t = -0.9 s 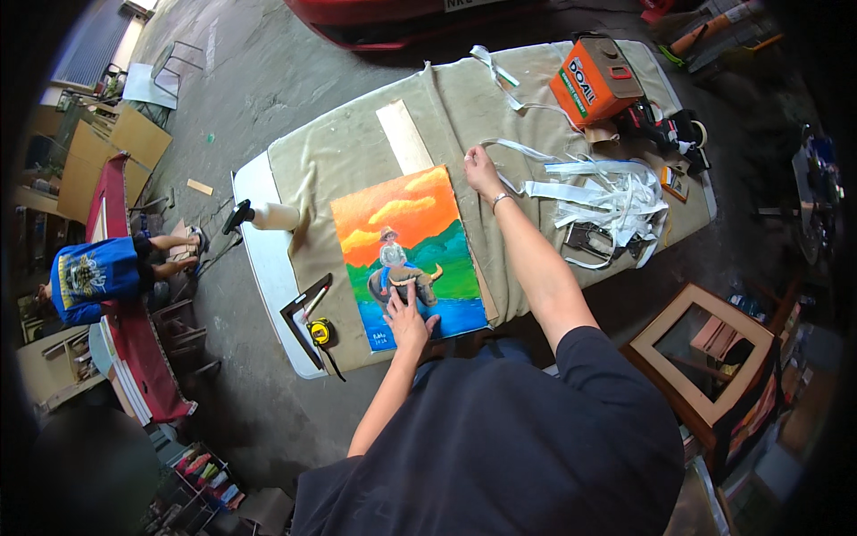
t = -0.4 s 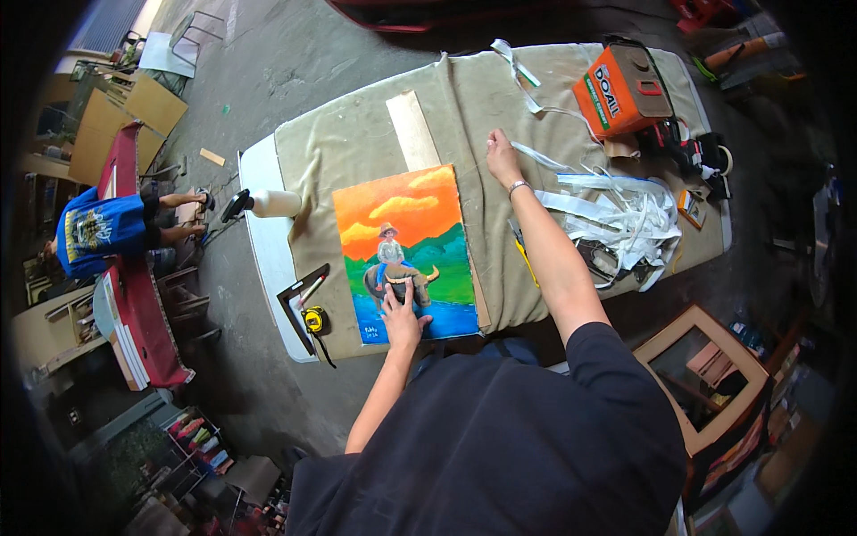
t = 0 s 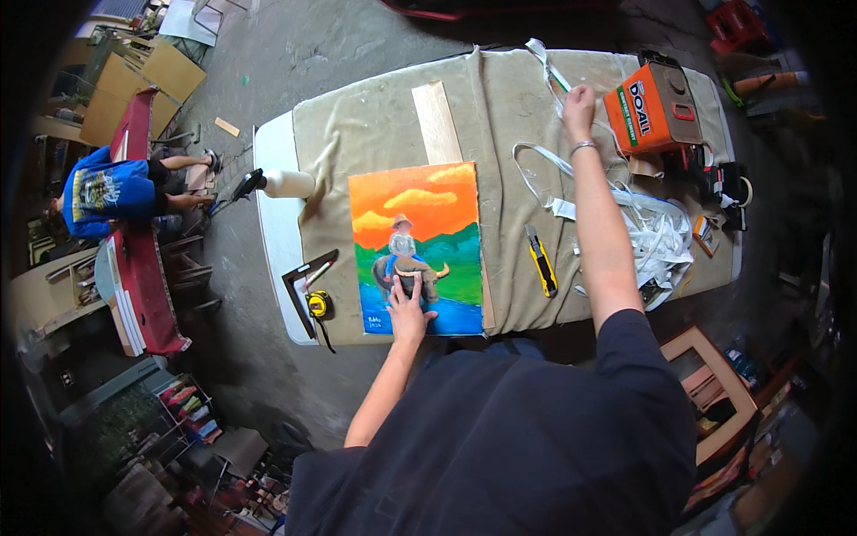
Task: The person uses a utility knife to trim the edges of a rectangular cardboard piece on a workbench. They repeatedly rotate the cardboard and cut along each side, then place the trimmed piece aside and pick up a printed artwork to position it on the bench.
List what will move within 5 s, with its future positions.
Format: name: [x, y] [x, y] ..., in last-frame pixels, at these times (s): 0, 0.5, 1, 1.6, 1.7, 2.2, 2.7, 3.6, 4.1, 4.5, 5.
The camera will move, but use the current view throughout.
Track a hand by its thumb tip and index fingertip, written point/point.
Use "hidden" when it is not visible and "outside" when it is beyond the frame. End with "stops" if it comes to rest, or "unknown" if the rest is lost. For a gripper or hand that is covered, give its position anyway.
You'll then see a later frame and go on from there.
colorful painting of a buffalo rider: [416, 249] [413, 255] [422, 244] [418, 242] [416, 249] [543, 244] outside outside outside outside outside
left hand: [432, 318]/[414, 277] [432, 318]/[415, 277] [380, 295]/[358, 281] [355, 268]/[364, 271] [350, 267]/[368, 264] [413, 306]/[427, 273] [557, 526]/[557, 516] [592, 506]/[584, 502] outside [628, 534]/[625, 526] outside
right hand: [557, 90]/[557, 92] [629, 226]/[636, 230] [499, 302]/[509, 293] [462, 298]/[466, 296] [450, 310]/[450, 298] [549, 466]/[544, 465] outside outside outside stops

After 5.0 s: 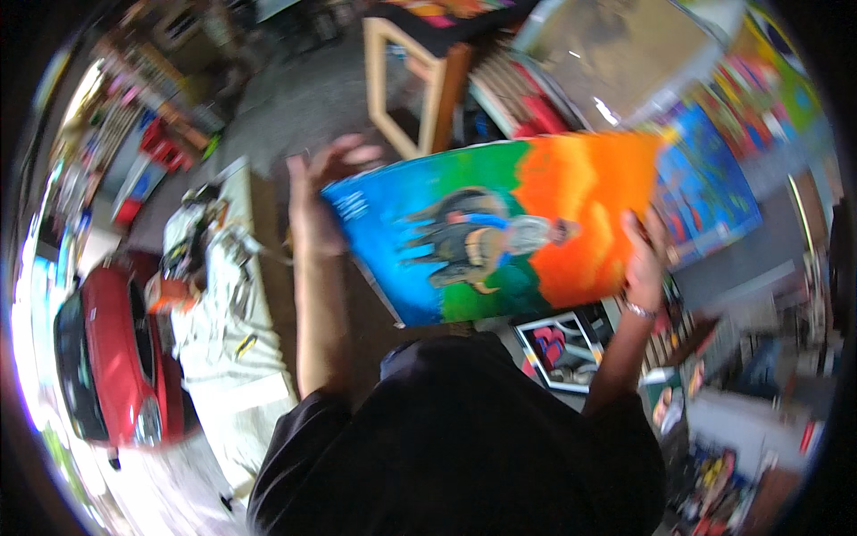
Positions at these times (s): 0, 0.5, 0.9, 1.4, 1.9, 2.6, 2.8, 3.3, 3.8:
colorful painting of a buffalo rider: [498, 228] [730, 178] [695, 188] [703, 188] [666, 178] hidden hidden hidden hidden
thin pale wooden plank: [244, 398] [244, 398] [244, 398] [244, 398] [244, 398] [244, 398] [292, 383] [294, 391] [250, 312]
yellow and black utility knife: [246, 347] [246, 347] [246, 347] [246, 347] [246, 347] [246, 347] [246, 347] [247, 341] [218, 291]
left hand: [292, 153]/[357, 135] [315, 181]/[333, 181] [355, 353]/[356, 360] [375, 371]/[380, 381] [368, 388]/[370, 390] [287, 392]/[290, 407] [278, 375]/[274, 402] [269, 385]/[271, 407] [232, 310]/[232, 337]

